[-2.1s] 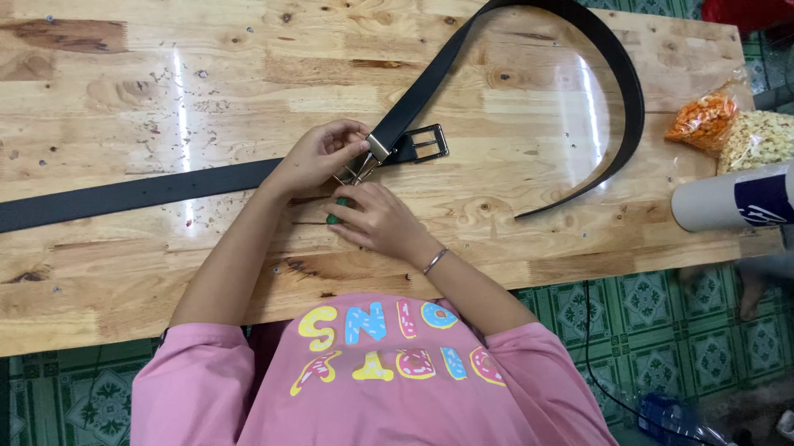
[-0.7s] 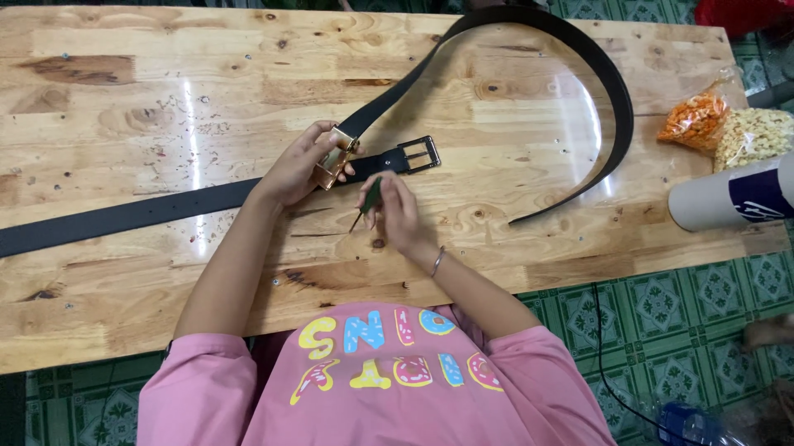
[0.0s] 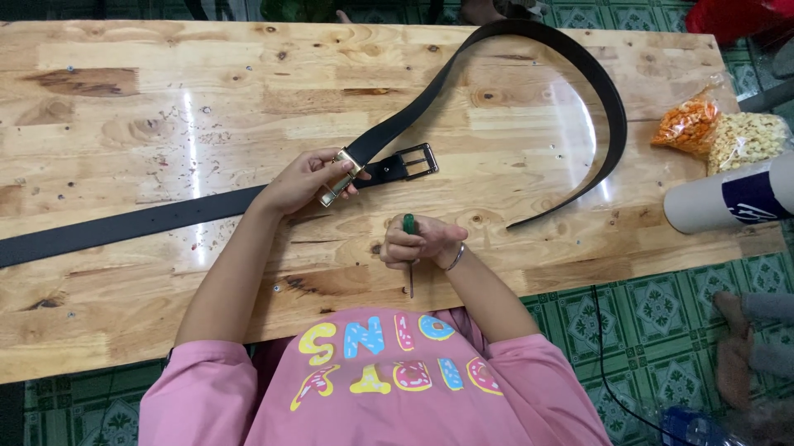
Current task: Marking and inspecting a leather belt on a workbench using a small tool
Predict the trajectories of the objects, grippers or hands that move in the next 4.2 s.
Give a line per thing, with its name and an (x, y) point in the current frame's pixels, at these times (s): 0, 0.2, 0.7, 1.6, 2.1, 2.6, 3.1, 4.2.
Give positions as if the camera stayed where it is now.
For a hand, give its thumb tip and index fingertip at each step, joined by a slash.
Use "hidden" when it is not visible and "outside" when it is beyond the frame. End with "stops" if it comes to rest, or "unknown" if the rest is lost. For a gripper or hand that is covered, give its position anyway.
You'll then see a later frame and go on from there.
black belt with gold buckle: (527, 28) (531, 29) (533, 30) (531, 36) (537, 36) (546, 40) (575, 52) (573, 59)
small green-handled screwdriver: (409, 245) (408, 244) (389, 195) (396, 194) (391, 198) (417, 184) (528, 150) (417, 121)
left hand: (352, 165)/(361, 164) (355, 168)/(366, 165) (351, 167)/(360, 162) (358, 181)/(370, 169) (365, 184)/(359, 178) (376, 191)/(369, 175) (356, 164)/(361, 157) (348, 158)/(351, 151)
right hand: (465, 230)/(424, 243) (442, 227)/(421, 241) (397, 160)/(383, 159) (385, 168)/(381, 172) (369, 186)/(374, 179) (404, 163)/(408, 172) (499, 135)/(503, 153) (407, 120)/(414, 87)

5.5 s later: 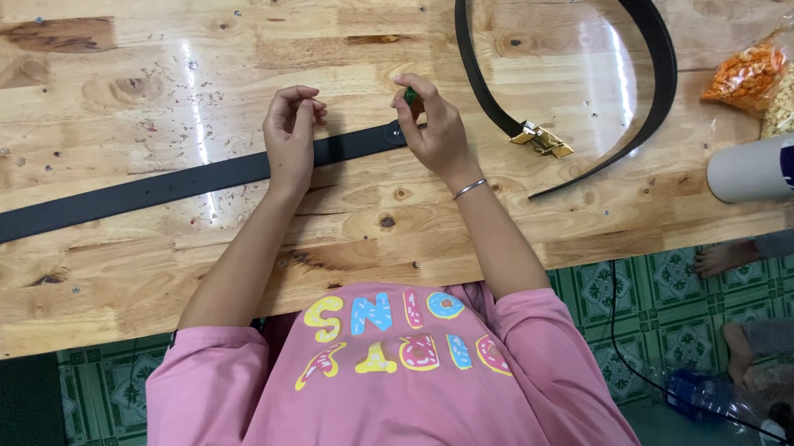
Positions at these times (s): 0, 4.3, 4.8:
small green-handled screwdriver: (411, 102) (468, 84) (466, 83)
right hand: (398, 104)/(399, 81) (455, 70)/(451, 55) (454, 66)/(450, 57)

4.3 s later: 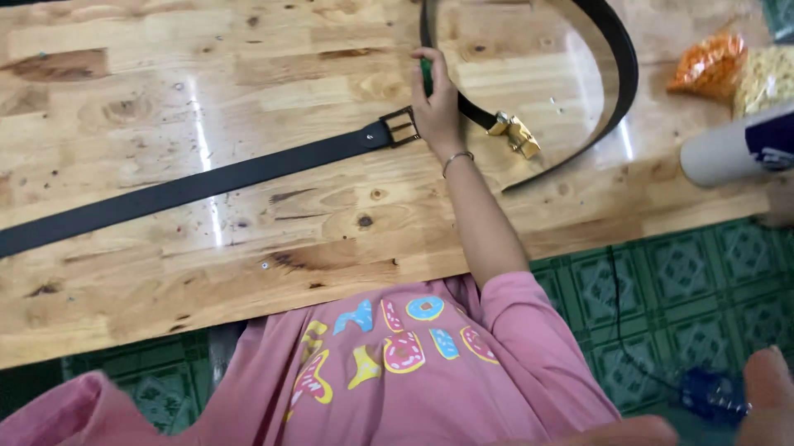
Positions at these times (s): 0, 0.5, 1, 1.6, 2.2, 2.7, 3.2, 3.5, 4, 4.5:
small green-handled screwdriver: (428, 82) (427, 81) (428, 79) (406, 102) (407, 106) (409, 104) (417, 106) (437, 112) (442, 122) (420, 131)
right hand: (414, 69)/(410, 56) (414, 66)/(410, 58) (418, 63)/(412, 55) (393, 94)/(392, 74) (401, 113)/(404, 94) (403, 110)/(407, 88) (413, 107)/(415, 89) (428, 123)/(434, 112) (440, 142)/(447, 143) (429, 146)/(436, 148)

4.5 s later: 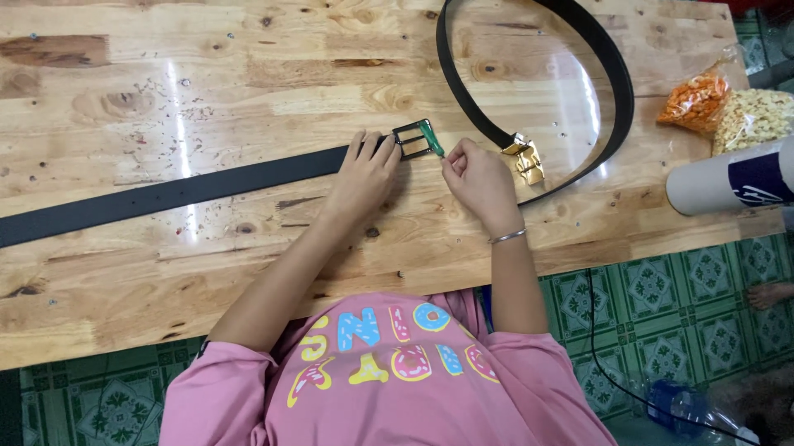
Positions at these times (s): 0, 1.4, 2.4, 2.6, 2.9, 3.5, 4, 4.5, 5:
small green-handled screwdriver: (437, 149) (439, 149) (449, 168) (451, 167) (446, 160) (446, 158) stops
right hand: (445, 164)/(451, 166) (443, 166)/(450, 171) (457, 180)/(462, 188) (459, 178)/(464, 184) (454, 172)/(460, 178) (450, 170)/(461, 178) (446, 169)/(456, 175) stops

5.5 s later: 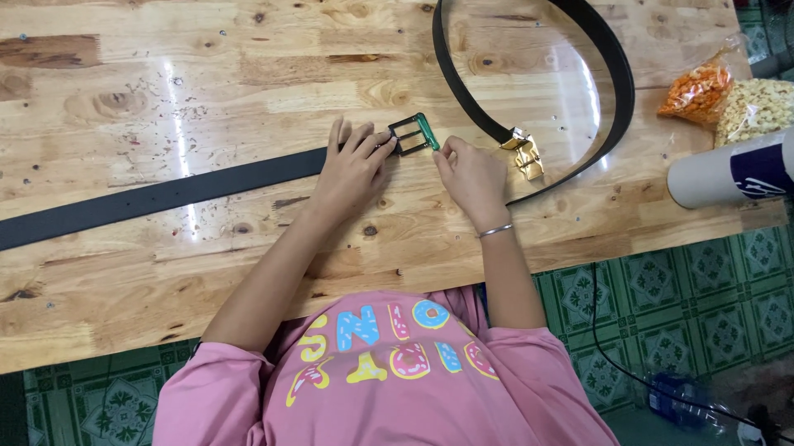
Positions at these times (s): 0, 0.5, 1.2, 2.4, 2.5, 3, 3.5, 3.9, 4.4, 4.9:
small green-handled screwdriver: (433, 142) (433, 143) (446, 161) (451, 79) (470, 58) (470, 109) (463, 115) stops
right hand: (436, 158)/(444, 164) (436, 158)/(445, 165) (452, 170)/(461, 178) (448, 105)/(443, 106) (451, 86)/(448, 82) (478, 74)/(447, 108) (465, 81)/(447, 121) stops

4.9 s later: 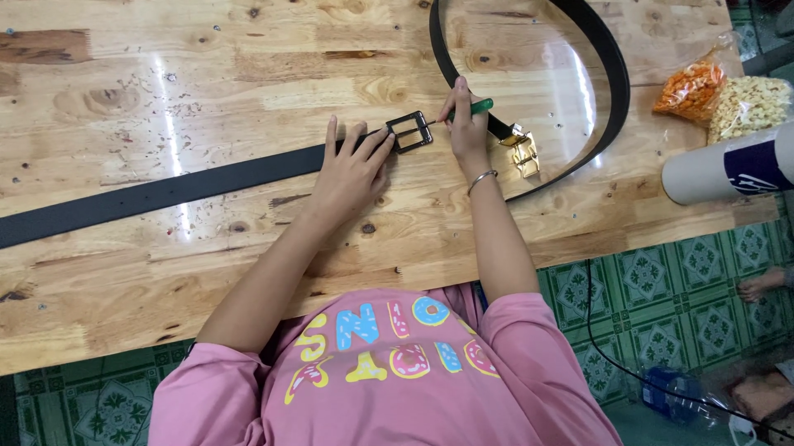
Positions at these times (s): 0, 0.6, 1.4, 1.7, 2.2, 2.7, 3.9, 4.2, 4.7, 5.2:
left hand: (386, 165)/(394, 135) (387, 166)/(394, 137) (386, 165)/(393, 136) (385, 164)/(394, 137) (386, 166)/(394, 136) (386, 166)/(394, 138) (388, 165)/(394, 136) (391, 167)/(396, 136) (375, 140)/(347, 100) (321, 111)/(326, 93)

